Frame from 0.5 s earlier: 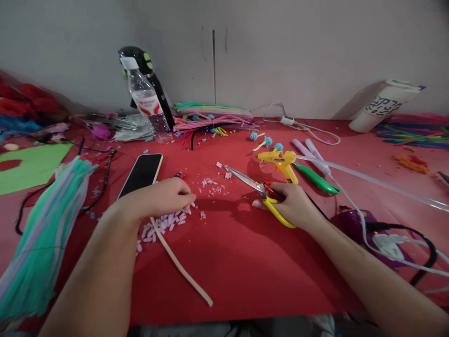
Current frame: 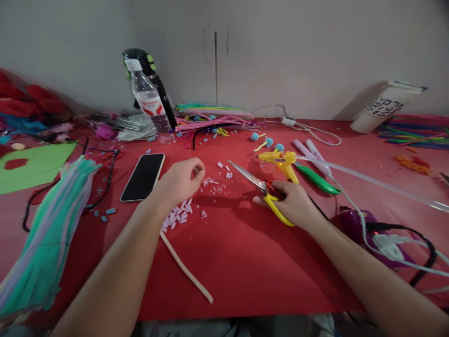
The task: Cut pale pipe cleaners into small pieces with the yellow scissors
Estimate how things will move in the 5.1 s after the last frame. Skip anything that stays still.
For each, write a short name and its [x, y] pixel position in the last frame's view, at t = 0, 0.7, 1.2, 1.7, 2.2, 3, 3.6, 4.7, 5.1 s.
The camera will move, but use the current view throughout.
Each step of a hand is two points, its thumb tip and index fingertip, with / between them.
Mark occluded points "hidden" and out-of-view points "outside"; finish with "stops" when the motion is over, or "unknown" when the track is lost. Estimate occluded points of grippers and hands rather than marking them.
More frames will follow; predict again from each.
left hand: [204, 173]/[203, 175] [216, 167]/[218, 166] [216, 167]/[218, 165] [219, 166]/[218, 165] [215, 160]/[214, 163] [218, 168]/[217, 169] [219, 166]/[217, 178] [222, 168]/[218, 179] [223, 168]/[218, 180]

